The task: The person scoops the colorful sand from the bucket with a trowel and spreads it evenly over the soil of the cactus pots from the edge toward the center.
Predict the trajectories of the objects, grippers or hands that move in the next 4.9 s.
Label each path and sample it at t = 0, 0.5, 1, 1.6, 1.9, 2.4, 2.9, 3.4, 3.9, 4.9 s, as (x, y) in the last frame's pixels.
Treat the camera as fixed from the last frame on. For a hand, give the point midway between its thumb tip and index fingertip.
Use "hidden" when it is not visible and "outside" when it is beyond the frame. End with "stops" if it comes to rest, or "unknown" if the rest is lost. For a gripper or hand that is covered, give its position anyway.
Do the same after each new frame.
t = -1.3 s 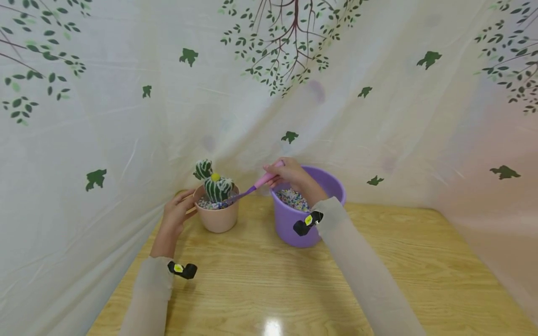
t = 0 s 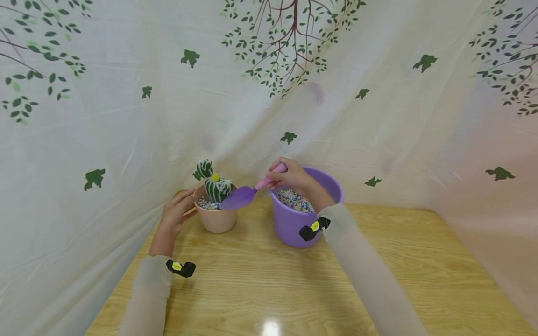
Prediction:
purple trowel with pink handle: (254, 190) (269, 183) (301, 175) (324, 179) (322, 182) (318, 183) (312, 184) (308, 188) (309, 191) (314, 190)
left hand: (196, 192) (196, 192) (193, 190) (234, 170) (267, 185) (273, 189) stops
right hand: (269, 173) (289, 169) (325, 165) (344, 168) (339, 170) (331, 172) (324, 174) (318, 179) (324, 180) (329, 178)

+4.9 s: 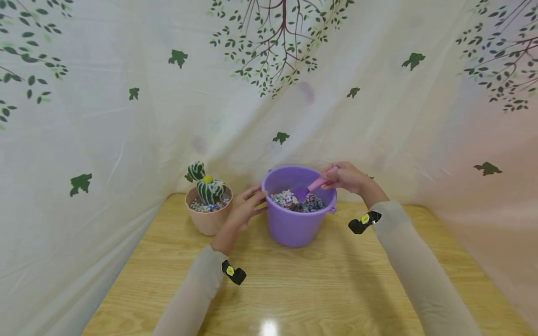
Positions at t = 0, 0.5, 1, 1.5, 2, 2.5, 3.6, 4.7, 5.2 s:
purple trowel with pink handle: (307, 189) (312, 186) (313, 185) (311, 181) (308, 177) (294, 174) (262, 185) (252, 184) (251, 185)
left hand: (266, 189) (266, 189) (266, 189) (266, 190) (265, 190) (219, 175) (187, 198) (185, 192) (185, 192)
right hand: (321, 177) (329, 176) (331, 176) (332, 173) (331, 170) (316, 166) (282, 171) (267, 168) (265, 168)

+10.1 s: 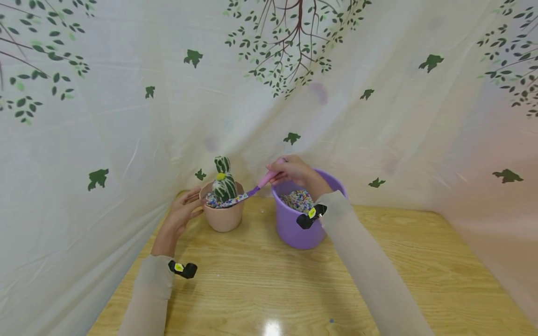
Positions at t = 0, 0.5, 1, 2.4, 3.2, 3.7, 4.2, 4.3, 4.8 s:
purple trowel with pink handle: (256, 189) (256, 189) (257, 189) (256, 187) (264, 187) (277, 181) (315, 172) (321, 173) (334, 180)
left hand: (204, 193) (204, 194) (206, 194) (205, 193) (205, 192) (205, 192) (196, 174) (204, 168) (269, 183)
right hand: (268, 170) (268, 171) (271, 169) (271, 166) (280, 169) (299, 169) (339, 168) (345, 169) (348, 172)

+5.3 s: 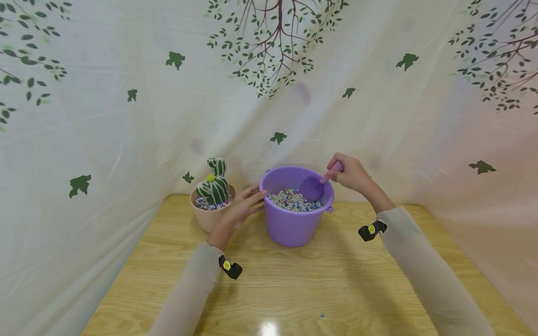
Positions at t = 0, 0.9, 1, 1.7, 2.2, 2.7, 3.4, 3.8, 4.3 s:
purple trowel with pink handle: (320, 182) (315, 186) (312, 188) (300, 192) (300, 191) (304, 188) (310, 183) (311, 182) (307, 179)
right hand: (330, 171) (328, 174) (328, 176) (313, 182) (314, 179) (321, 176) (329, 175) stops

